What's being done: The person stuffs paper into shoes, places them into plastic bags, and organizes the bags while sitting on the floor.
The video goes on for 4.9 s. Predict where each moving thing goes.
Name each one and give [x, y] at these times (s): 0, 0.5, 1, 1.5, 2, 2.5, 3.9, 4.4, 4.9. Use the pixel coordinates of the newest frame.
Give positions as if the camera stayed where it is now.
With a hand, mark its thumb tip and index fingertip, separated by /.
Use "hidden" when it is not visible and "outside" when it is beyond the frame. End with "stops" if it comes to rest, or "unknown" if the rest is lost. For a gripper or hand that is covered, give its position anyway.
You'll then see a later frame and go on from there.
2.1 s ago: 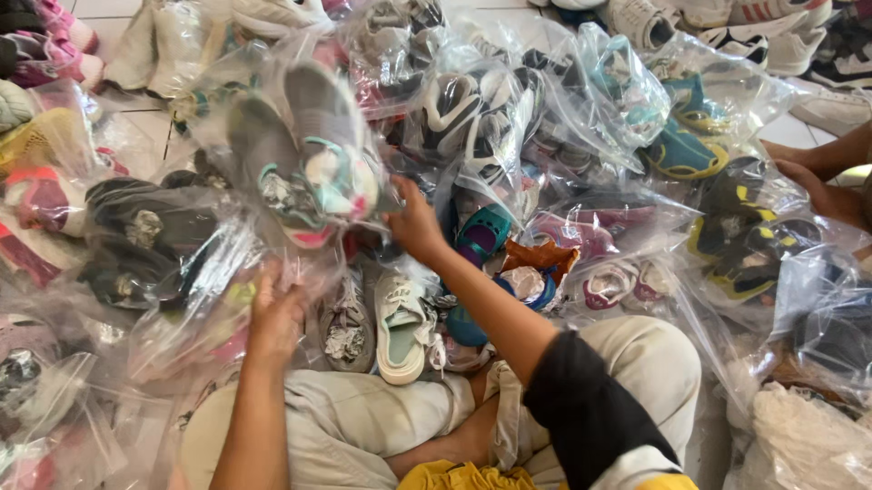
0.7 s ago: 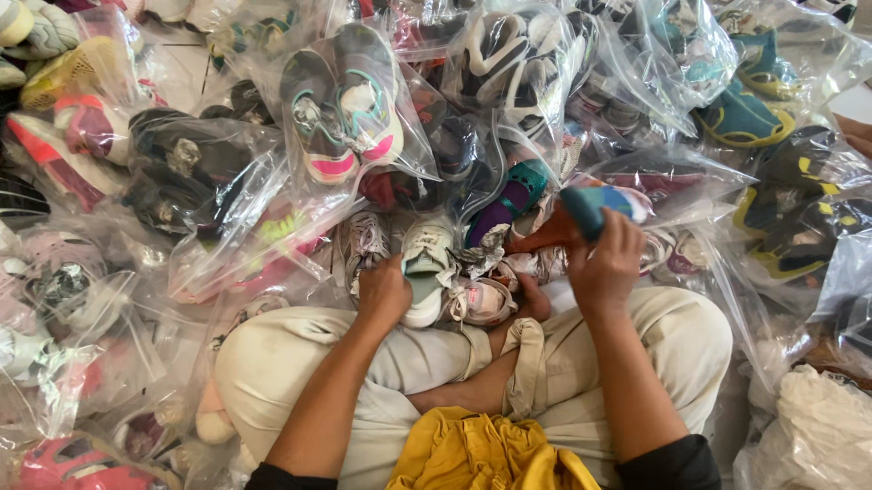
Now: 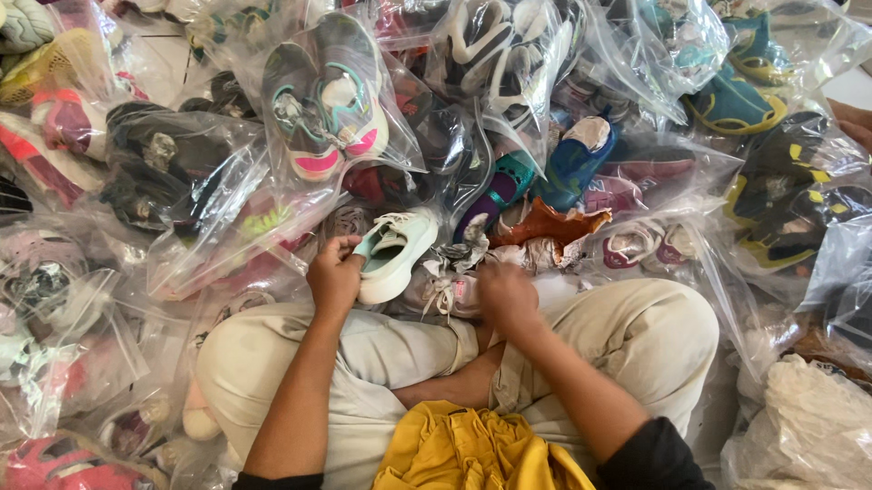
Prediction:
white sneaker with mint lining: [394, 253] [402, 262] [402, 261] [421, 275] [420, 277] [415, 273] [405, 279] [406, 258] [399, 263]
pale pink laced sneaker: [456, 293] [456, 294] [543, 217] [537, 164] [547, 176] [610, 133] [546, 150] stops
teal and purple shoe: [495, 196] [495, 196] [495, 196] [495, 196] [495, 196] [495, 196] [439, 278] [443, 275] [430, 302]
pink knit shoe with strap: hidden hidden hidden hidden hidden hidden [494, 229] [479, 233] [439, 254]
crumpled pink and orange paper: [552, 229] [552, 229] [552, 229] [552, 229] [552, 229] [552, 229] [571, 274] [565, 284] [520, 309]
crumpled newspaper strip: [463, 248] [463, 248] [463, 248] [463, 248] [463, 248] [463, 248] [505, 298] [472, 364] [463, 368]
left hand: [360, 257]/[359, 242] [369, 263]/[376, 248] [368, 261]/[373, 250] [404, 293]/[408, 284] [402, 294]/[405, 285] [401, 278]/[410, 271] [403, 275]/[403, 267] [432, 274]/[417, 237] [425, 267]/[404, 243]
right hand: [484, 284]/[488, 279] [483, 292]/[478, 277] [600, 241]/[600, 231] [529, 220]/[527, 197] [490, 262]/[516, 232] [563, 200]/[587, 193] [509, 303]/[517, 293] [485, 313]/[486, 321] [457, 317]/[455, 324]

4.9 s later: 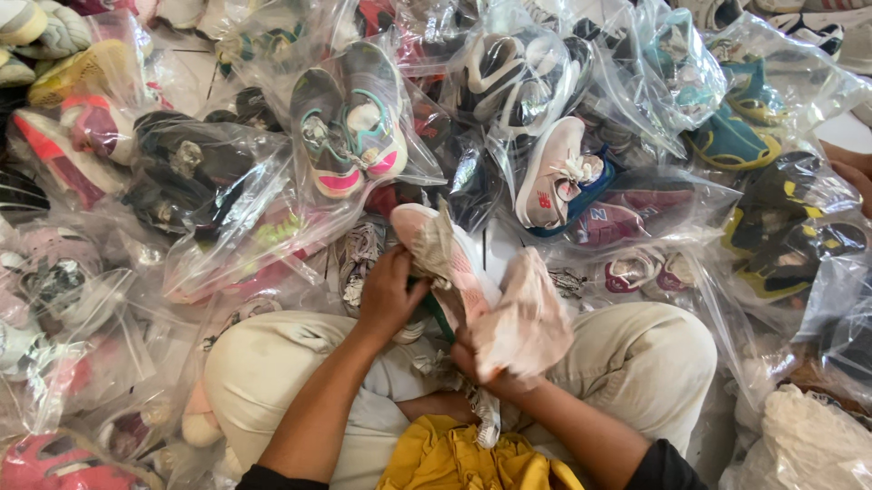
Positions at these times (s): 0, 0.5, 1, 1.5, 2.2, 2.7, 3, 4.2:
teal and purple shoe: [439, 310] [451, 318] [451, 318] [451, 318] [460, 308] [465, 284] stops
pink knit shoe with strap: [447, 265] [446, 242] [443, 244] [448, 236] [460, 233] [499, 218] [498, 220] [512, 230]
crumpled pink and orange paper: [525, 323] [543, 268] [543, 268] [543, 268] [543, 268] [543, 268] hidden hidden
bag of peach-pink shoes: [215, 381] [215, 381] [215, 381] [215, 381] [215, 381] [215, 381] [215, 381] [175, 410]
left hand: [433, 277]/[413, 253] [416, 267]/[403, 249] [450, 289]/[433, 249] [447, 280]/[441, 247] [457, 289]/[455, 259] [441, 286]/[447, 264] [307, 352]/[309, 342] [137, 357]/[148, 364]
right hand: [462, 327]/[460, 334] [476, 305]/[478, 314] [471, 315]/[469, 325] [455, 303]/[478, 274] [477, 279]/[491, 247] [488, 273]/[510, 238] [495, 283]/[505, 256] [514, 292]/[520, 261]

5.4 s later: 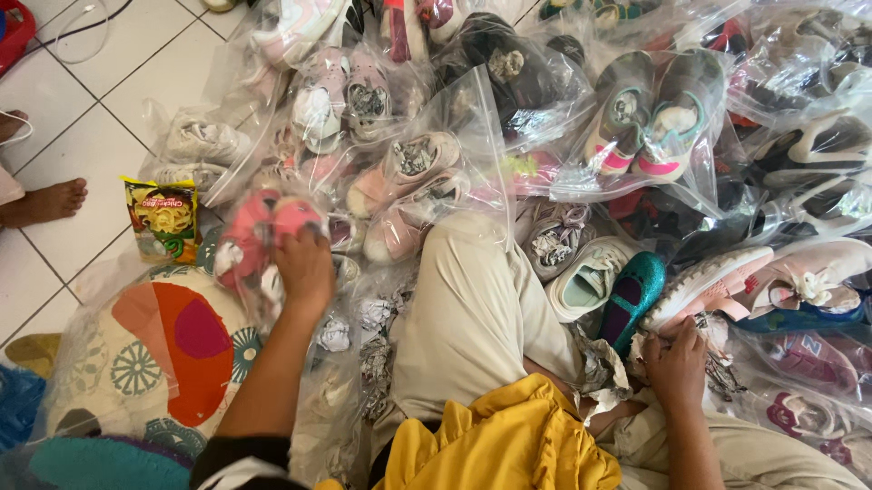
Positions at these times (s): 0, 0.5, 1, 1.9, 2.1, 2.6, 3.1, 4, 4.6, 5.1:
bag of pale pink perforated clogs: [341, 98] [341, 98] [344, 96] [373, 95] [378, 91] [467, 136] [573, 233] [586, 240] [594, 247] [602, 258]
bag of coral-red shoes: [270, 245] [338, 319] [347, 304] stops
left hand: [321, 266]/[317, 242] [377, 384]/[382, 390] [336, 173]/[321, 164] [398, 161]/[395, 136] [414, 141]/[412, 130] [536, 205]/[553, 164] [594, 330]/[568, 337] [561, 311]/[590, 257] [589, 308]/[583, 258] [589, 324]/[608, 283]

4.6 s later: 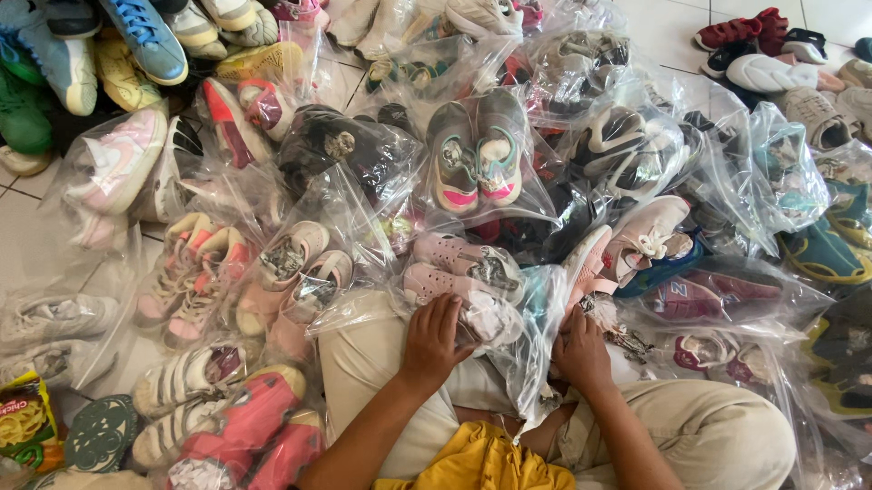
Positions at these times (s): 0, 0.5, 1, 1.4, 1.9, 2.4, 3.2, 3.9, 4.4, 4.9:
pink knit shoe with strap: [583, 276] [582, 274] [579, 278] [579, 276] [577, 274] [577, 276] [603, 285] [600, 283] [597, 272] [526, 273]
bag of pale pink perforated clogs: [463, 286] [473, 292] [440, 284] [256, 197] [244, 200] [245, 202] [282, 188] [279, 195] stops
left hand: [482, 341]/[460, 298] [490, 355]/[489, 312] [426, 328]/[387, 272] [281, 240]/[249, 214] [282, 244]/[249, 218] [282, 243]/[244, 216] [285, 243]/[267, 220] [504, 329]/[505, 302] [513, 320]/[511, 299] [509, 312]/[490, 283]
right hand: [556, 338]/[577, 306] [559, 347]/[576, 314] [560, 338]/[578, 305] [559, 336]/[579, 303] [557, 335]/[578, 303] [557, 334]/[577, 303] [561, 345]/[555, 333] [553, 337]/[562, 327] [561, 329]/[560, 334] [534, 347]/[534, 331]

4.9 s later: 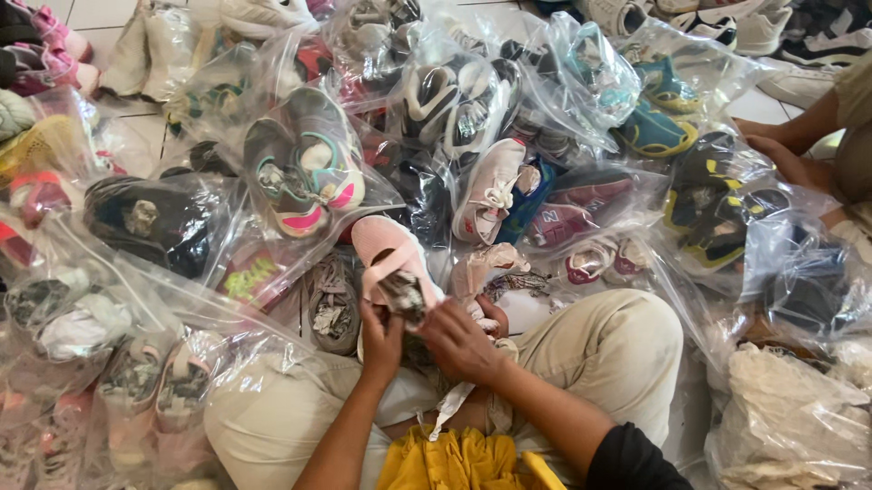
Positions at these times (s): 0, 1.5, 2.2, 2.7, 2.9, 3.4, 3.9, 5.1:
pink knit shoe with strap: [395, 269] [378, 270] [373, 273] [374, 275] [375, 278] [371, 276] [371, 278] [360, 289]
crumpled pink and orange paper: [486, 269] [486, 269] [486, 269] [484, 282] [488, 280] [512, 259] [512, 286] [512, 286]
crumpled newspaper strip: [450, 402] [450, 402] [450, 402] [450, 402] [450, 402] [450, 402] [436, 365] [449, 320]
left hand: [398, 312]/[371, 291] [392, 311]/[378, 287] [369, 311]/[362, 278] [380, 316]/[367, 283] [378, 313]/[361, 285] [380, 309]/[367, 286] [383, 311]/[369, 287] [434, 367]/[424, 318]
right hand: [422, 342]/[418, 327] [424, 322]/[432, 292] [382, 283]/[394, 253] [469, 322]/[483, 313] [465, 335]/[480, 302] [561, 268]/[572, 262] [445, 378]/[442, 365] [434, 346]/[440, 304]

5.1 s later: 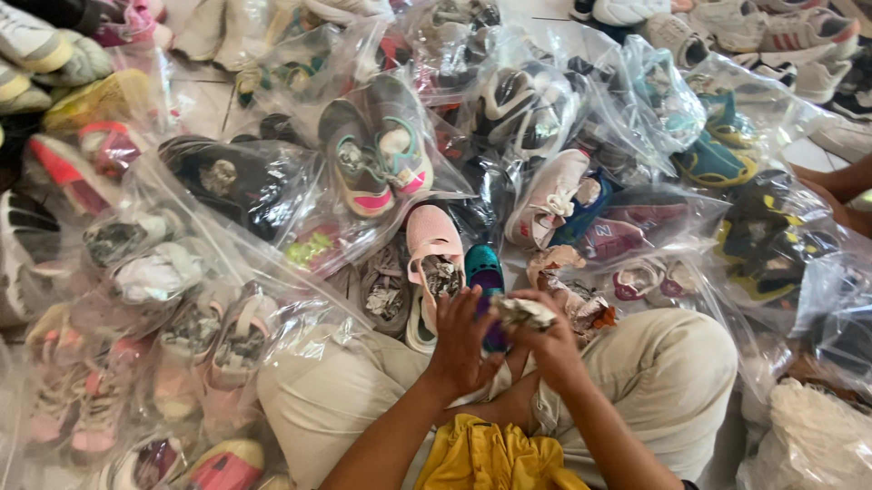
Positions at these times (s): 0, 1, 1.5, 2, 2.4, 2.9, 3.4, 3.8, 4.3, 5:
pink knit shoe with strap: [435, 272] [441, 271] [439, 271] [444, 274] [444, 274] [457, 271] [470, 275] [453, 250] stops
crumpled pink and orange paper: [570, 289] [570, 289] [570, 289] [570, 289] [570, 289] [570, 289] [560, 279] [539, 255] [450, 293] [432, 311]
crumpled newspaper strip: [522, 313] [439, 289] [442, 284] hidden hidden hidden hidden hidden hidden hidden
left hand: [504, 357]/[498, 308] [432, 268]/[418, 245] [431, 264]/[422, 255] [440, 269]/[433, 262] [439, 265]/[428, 258] [439, 272]/[434, 268] [446, 283]/[427, 254] [504, 327]/[475, 278] [425, 312]/[430, 330] [391, 292]/[394, 296]
right hand: [503, 337]/[512, 297] [448, 312]/[438, 295] [448, 295]/[451, 257] [456, 254]/[454, 238] [450, 288]/[445, 245] [444, 275]/[454, 238] [554, 304]/[568, 288] [556, 319]/[565, 311] [524, 328]/[526, 299] [500, 320]/[535, 285]

